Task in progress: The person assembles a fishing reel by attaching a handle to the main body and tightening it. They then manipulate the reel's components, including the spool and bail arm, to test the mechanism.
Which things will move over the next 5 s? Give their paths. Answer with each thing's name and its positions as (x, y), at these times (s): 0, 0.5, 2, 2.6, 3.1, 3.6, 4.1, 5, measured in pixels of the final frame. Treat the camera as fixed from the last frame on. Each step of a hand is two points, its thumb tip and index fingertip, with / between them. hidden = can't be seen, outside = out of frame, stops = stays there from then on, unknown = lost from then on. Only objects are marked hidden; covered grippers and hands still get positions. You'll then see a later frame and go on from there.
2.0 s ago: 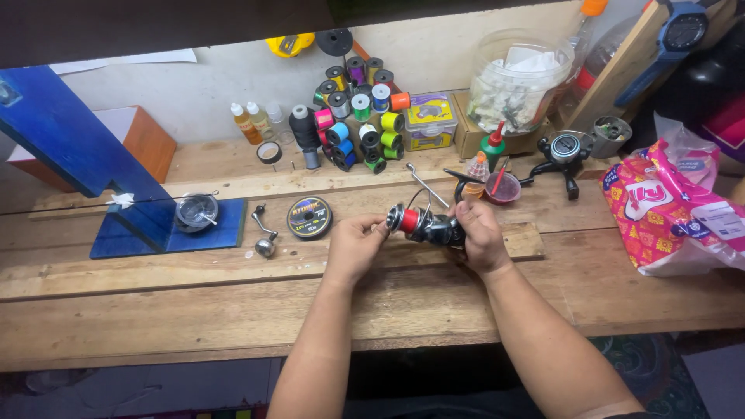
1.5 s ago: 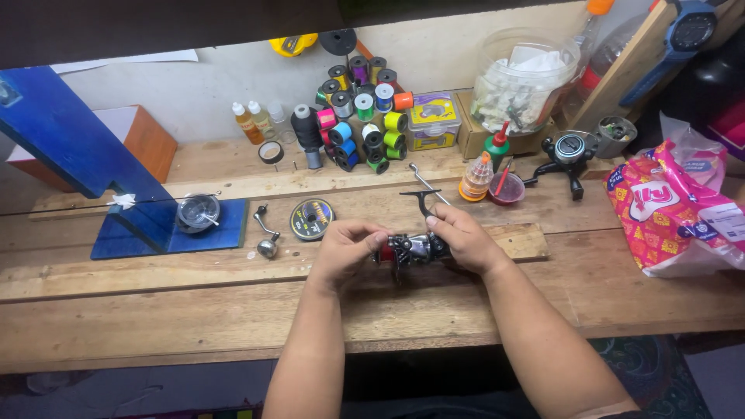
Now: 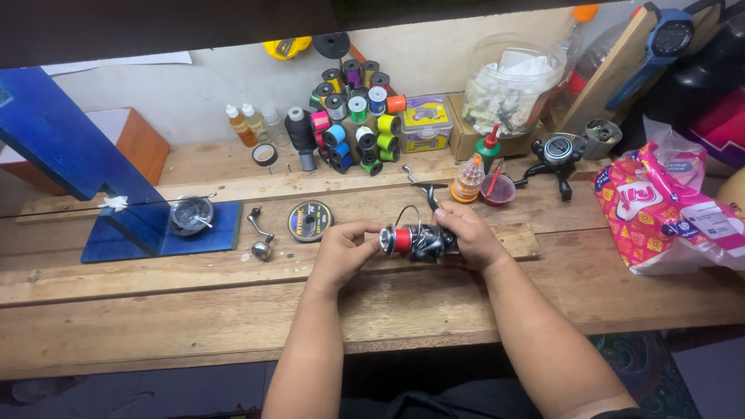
black spinning reel with red spool: (424, 241) (424, 225) (426, 230) (424, 240) (434, 236) (430, 220) (424, 241) (425, 236)
left hand: (390, 240)/(393, 228) (398, 246)/(400, 235) (394, 234)/(395, 224) (393, 220)/(398, 212) (395, 227)/(395, 220) (399, 237)/(397, 228) (387, 224)/(392, 221) (398, 233)/(399, 231)
right hand: (436, 211)/(435, 224) (438, 200)/(442, 214) (434, 203)/(435, 216) (433, 212)/(437, 225) (444, 204)/(440, 217) (443, 196)/(443, 213) (433, 209)/(433, 225) (435, 207)/(438, 225)

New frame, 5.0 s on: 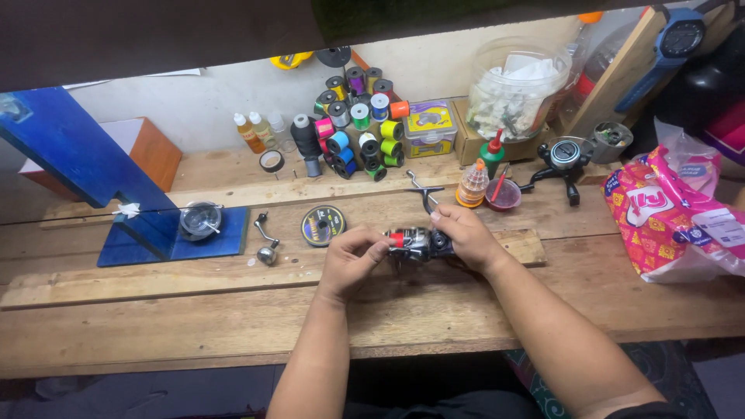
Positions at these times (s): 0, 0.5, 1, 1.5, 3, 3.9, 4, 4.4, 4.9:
black spinning reel with red spool: (419, 243) (415, 254) (415, 239) (414, 253) (416, 260) (412, 256) (410, 259) (413, 231) (412, 260)
left hand: (390, 241)/(392, 239) (382, 245)/(382, 239) (388, 248)/(386, 241) (378, 240)/(383, 235) (379, 238)/(386, 241) (379, 245)/(385, 238) (376, 246)/(384, 236) (383, 258)/(382, 250) (380, 241)/(387, 232)
right hand: (430, 214)/(434, 231) (426, 225)/(427, 240) (431, 211)/(432, 227) (423, 222)/(429, 237) (425, 230)/(431, 244) (423, 224)/(429, 239) (421, 226)/(429, 241) (438, 207)/(436, 222) (425, 225)/(430, 239)

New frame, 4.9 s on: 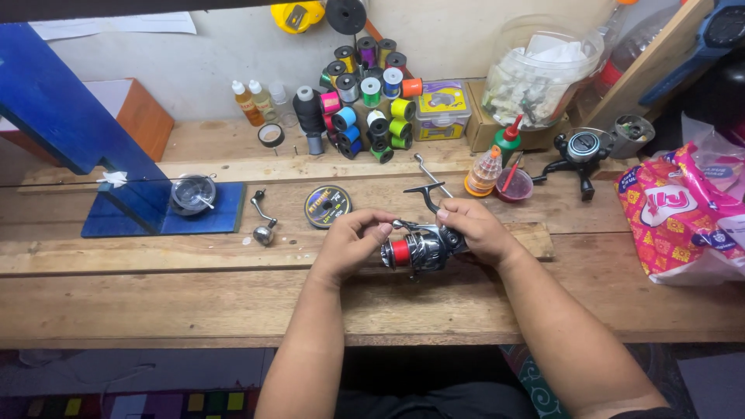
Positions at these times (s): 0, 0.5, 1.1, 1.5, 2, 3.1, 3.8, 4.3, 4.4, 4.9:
black spinning reel with red spool: (423, 247) (435, 218) (423, 227) (428, 247) (436, 220) (427, 245) (430, 245) (435, 222) (436, 233) (427, 233)
left hand: (391, 224)/(399, 216) (394, 243)/(389, 226) (396, 242)/(397, 235) (394, 232)/(395, 227) (397, 245)/(393, 240) (390, 232)/(398, 223) (392, 235)/(393, 228) (397, 245)/(393, 226) (396, 242)/(391, 223) (397, 239)/(402, 235)
right hand: (438, 211)/(443, 226) (452, 196)/(452, 214) (444, 201)/(446, 218) (440, 215)/(448, 231) (457, 197)/(452, 213) (437, 212)/(445, 229) (440, 214)/(441, 230) (451, 198)/(450, 212) (449, 204)/(449, 215) (444, 205)/(444, 220)

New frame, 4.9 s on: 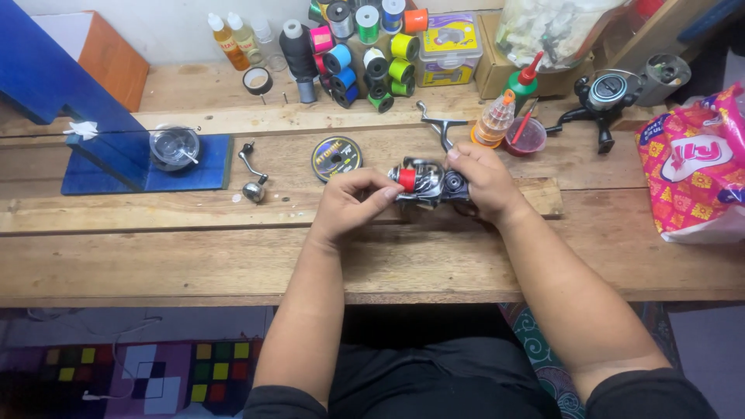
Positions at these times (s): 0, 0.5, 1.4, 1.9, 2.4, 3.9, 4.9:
black spinning reel with red spool: (431, 184) (430, 196) (426, 199) (430, 195) (429, 173) (422, 199) (428, 200)
left hand: (397, 190)/(402, 186) (388, 183)/(392, 177) (390, 177)/(397, 172) (389, 184)/(392, 180) (393, 198)/(390, 190) (391, 183)/(397, 176) (392, 187)/(396, 177)
right hand: (450, 152)/(450, 169) (442, 163)/(442, 180) (440, 164)/(444, 181) (448, 160)/(448, 176) (457, 146)/(454, 162) (440, 163)/(448, 181) (448, 164)/(446, 180)

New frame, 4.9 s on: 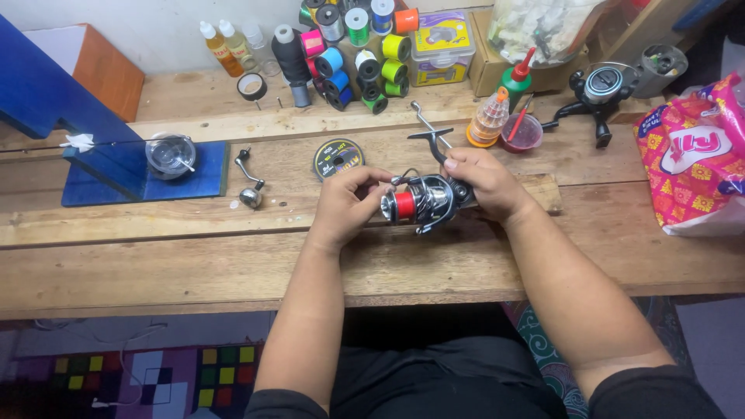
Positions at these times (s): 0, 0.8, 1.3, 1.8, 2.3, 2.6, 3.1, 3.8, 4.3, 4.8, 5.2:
black spinning reel with red spool: (426, 200) (435, 181) (425, 197) (439, 181) (426, 189) (440, 176) (429, 188) (442, 179) (451, 173) stops
round fishing line spool with black label: (339, 161) (339, 161) (339, 161) (339, 161) (339, 161) (339, 161) (339, 161) (339, 161) (338, 159) (311, 154) (302, 144)
left hand: (389, 189)/(393, 178) (392, 193)/(391, 181) (388, 183)/(395, 176) (396, 191)/(390, 180) (391, 192)/(393, 188) (399, 195)/(391, 184) (395, 199)/(394, 187) (398, 191)/(395, 180) (364, 175)/(372, 163) (330, 171)/(313, 154) (319, 161)/(300, 147)
right hand: (445, 164)/(444, 180) (456, 150)/(455, 165) (440, 165)/(448, 180) (458, 150)/(456, 164) (443, 157)/(449, 175) (459, 147)/(460, 161) (444, 156)/(451, 173) (456, 154)/(430, 154) (469, 150)/(443, 149) stops

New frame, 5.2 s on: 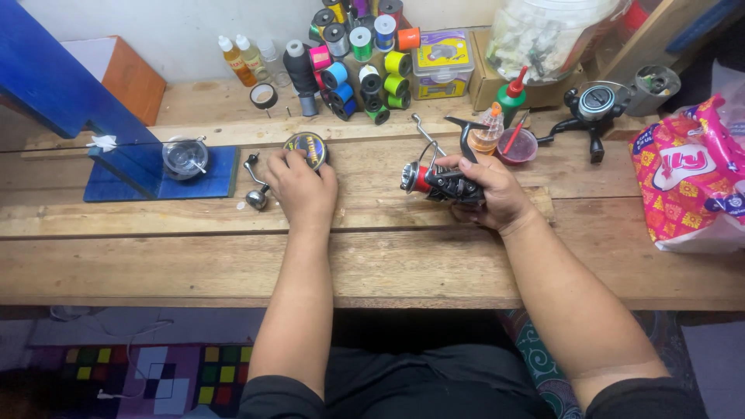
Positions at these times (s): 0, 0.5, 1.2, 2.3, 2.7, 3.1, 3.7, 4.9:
black spinning reel with red spool: (445, 183) (440, 182) (432, 180) (433, 183) (433, 193) (432, 202) (429, 208) (432, 202)
round fishing line spool with black label: (304, 152) (295, 128) (268, 122) (269, 108) (267, 106) (275, 108) (275, 108) (270, 128)
left hand: (319, 169)/(302, 155) (312, 154)/(292, 131) (293, 135)/(269, 124) (290, 124)/(268, 108) (301, 136)/(286, 107) (387, 190)/(400, 181) (336, 147)/(338, 136) (291, 145)/(267, 130)
right hand: (460, 160)/(437, 160) (452, 159)/(431, 158) (447, 159)/(428, 156) (447, 160)/(426, 158) (444, 171)/(425, 171) (440, 182)/(423, 181) (438, 184)/(422, 186) (442, 181)/(425, 181)

